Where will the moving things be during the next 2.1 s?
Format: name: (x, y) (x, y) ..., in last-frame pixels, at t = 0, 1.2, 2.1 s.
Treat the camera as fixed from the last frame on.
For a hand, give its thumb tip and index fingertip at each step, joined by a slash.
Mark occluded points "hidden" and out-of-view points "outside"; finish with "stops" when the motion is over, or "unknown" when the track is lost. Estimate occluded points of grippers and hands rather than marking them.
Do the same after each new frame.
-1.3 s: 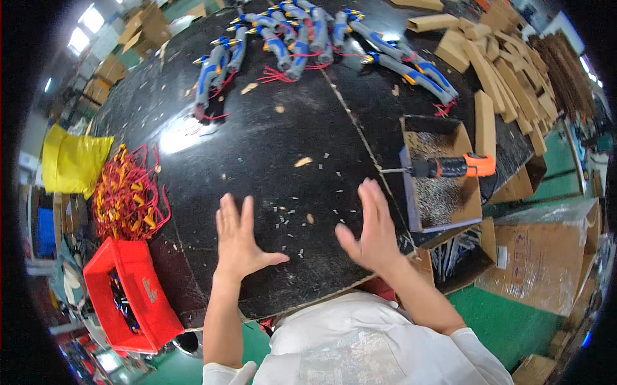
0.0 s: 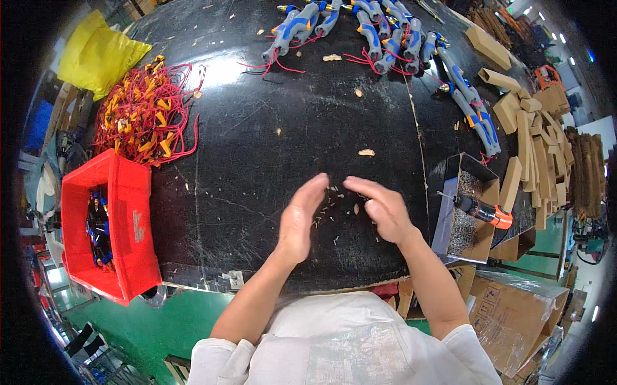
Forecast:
bunch of small silver screws: (335, 205) (297, 290) (272, 287)
left hand: (289, 211)/(319, 181) (293, 266)/(314, 266) (251, 272)/(263, 268)
right hand: (369, 205)/(355, 186) (292, 294)/(279, 295) (245, 282)/(236, 284)

